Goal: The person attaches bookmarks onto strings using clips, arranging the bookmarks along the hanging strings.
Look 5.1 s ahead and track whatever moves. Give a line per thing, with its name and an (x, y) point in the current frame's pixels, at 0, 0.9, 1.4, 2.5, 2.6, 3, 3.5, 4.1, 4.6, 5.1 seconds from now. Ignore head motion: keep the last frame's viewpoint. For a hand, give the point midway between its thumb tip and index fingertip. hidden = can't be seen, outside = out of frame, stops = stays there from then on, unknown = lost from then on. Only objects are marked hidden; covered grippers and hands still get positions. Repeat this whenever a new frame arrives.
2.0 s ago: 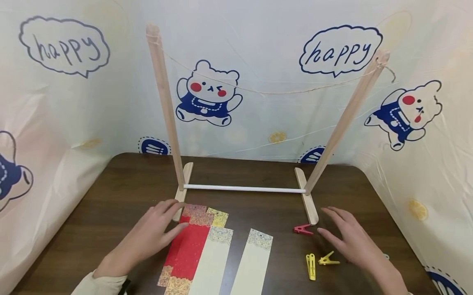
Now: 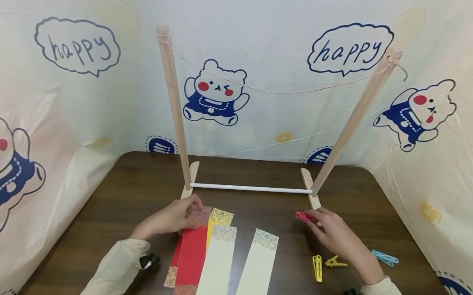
red bookmark with patterned ends: (193, 252) (200, 228) (194, 220) (181, 192) (180, 189) (178, 177) (184, 162) (182, 147) (184, 137) (183, 127)
red clip: (305, 217) (307, 222) (305, 223) (294, 201) (293, 196) (284, 183) (274, 160) (246, 136) (230, 91) (214, 61)
left hand: (193, 218) (185, 202) (183, 194) (168, 167) (166, 164) (164, 153) (169, 137) (167, 120) (170, 108) (170, 96)
right hand: (299, 220) (302, 224) (300, 223) (287, 202) (285, 199) (277, 186) (268, 163) (240, 138) (225, 92) (209, 56)

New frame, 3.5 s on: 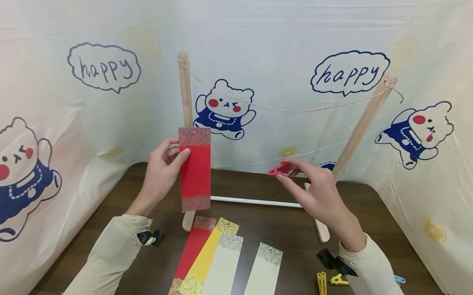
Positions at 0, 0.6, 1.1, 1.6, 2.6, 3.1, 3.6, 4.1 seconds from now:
red bookmark with patterned ends: (195, 170) (195, 155) (197, 147) (198, 138) (193, 127) (189, 123) stops
red clip: (279, 170) (254, 147) (240, 107) (228, 81) (215, 72) (208, 70) (205, 69) (203, 71)
left hand: (182, 146) (181, 131) (185, 121) (185, 110) (183, 97) (178, 92) stops
right hand: (273, 173) (248, 149) (235, 108) (223, 77) (205, 65) (200, 60) stops

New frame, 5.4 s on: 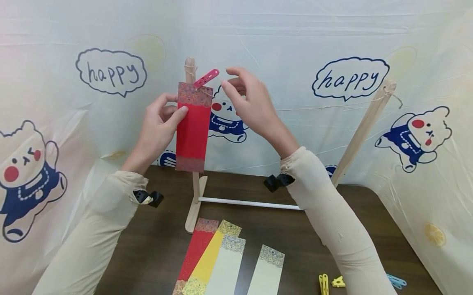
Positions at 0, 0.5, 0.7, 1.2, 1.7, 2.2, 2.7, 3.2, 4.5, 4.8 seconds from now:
cream bookmark with patterned ends: (227, 270) (227, 270) (227, 270) (227, 270) (227, 270) (227, 270) (227, 270) (230, 272) (215, 258) (213, 255)
yellow clip: (338, 283) (338, 283) (338, 283) (338, 283) (338, 283) (338, 283) (338, 283) (338, 283) (349, 286) (351, 283)
left hand: (179, 103) (168, 120) (163, 128) (175, 161) (187, 189) (206, 222) (218, 252) (227, 260) (202, 254) (198, 253)
right hand: (216, 76) (245, 104) (254, 120) (272, 156) (293, 182) (310, 207) (325, 231) (316, 254) (327, 260) (332, 276)

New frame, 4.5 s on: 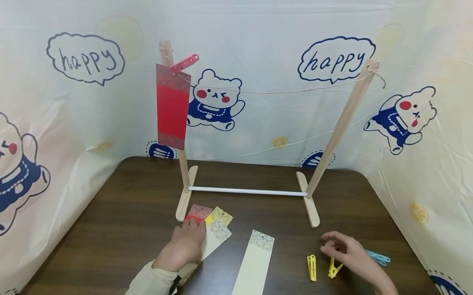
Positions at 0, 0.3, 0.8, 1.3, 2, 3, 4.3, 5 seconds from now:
cream bookmark with patterned ends: (203, 247) (202, 244) (197, 248) (194, 240) (201, 222) (203, 205) (197, 175) (200, 167)
yellow clip: (334, 268) (336, 265) (327, 261) (333, 240) (332, 234) (321, 207) (287, 171) (272, 144)
left hand: (190, 244) (187, 242) (184, 240) (186, 225) (196, 219) (199, 202) (190, 172) (192, 161)
right hand: (314, 244) (318, 259) (320, 264) (326, 242) (328, 236) (319, 209) (285, 174) (273, 148)

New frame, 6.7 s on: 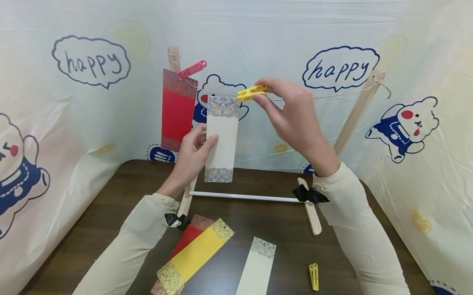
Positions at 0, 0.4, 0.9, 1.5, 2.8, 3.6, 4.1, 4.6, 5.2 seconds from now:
yellow clip: (251, 93) (243, 86) (238, 86) (237, 84) (234, 90) (233, 97) stops
left hand: (211, 132) (212, 129) (211, 127) (209, 127) (209, 129) (208, 133) (202, 145) (193, 170) (191, 198)
right hand: (246, 91) (237, 83) (232, 83) (231, 80) (231, 85) (229, 94) (245, 96) (266, 121) (283, 163)

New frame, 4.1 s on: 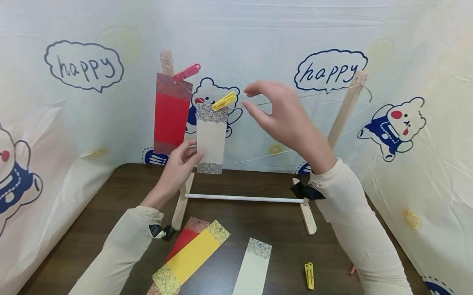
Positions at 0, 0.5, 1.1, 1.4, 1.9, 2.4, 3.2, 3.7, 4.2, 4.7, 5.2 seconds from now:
yellow bookmark with patterned ends: (192, 256) (192, 256) (192, 256) (192, 256) (192, 256) (196, 256) (199, 256) (200, 255) (208, 251) (211, 229) (217, 220)
yellow clip: (309, 275) (309, 275) (309, 275) (309, 275) (309, 275) (311, 275) (311, 259) (312, 250) (312, 245) (307, 243) (311, 239)
red bookmark with patterned ends: (181, 243) (181, 243) (181, 243) (181, 243) (181, 243) (181, 243) (181, 243) (181, 243) (194, 278) (194, 264) (194, 264)
left hand: (197, 148) (188, 172) (186, 200) (192, 217) (200, 234) (199, 242) (195, 250) (198, 249) (207, 238) (208, 217) (213, 209)
right hand: (237, 98) (258, 122) (275, 164) (281, 186) (298, 217) (298, 262) (305, 253) (306, 244) (307, 240) (303, 243) (304, 236)

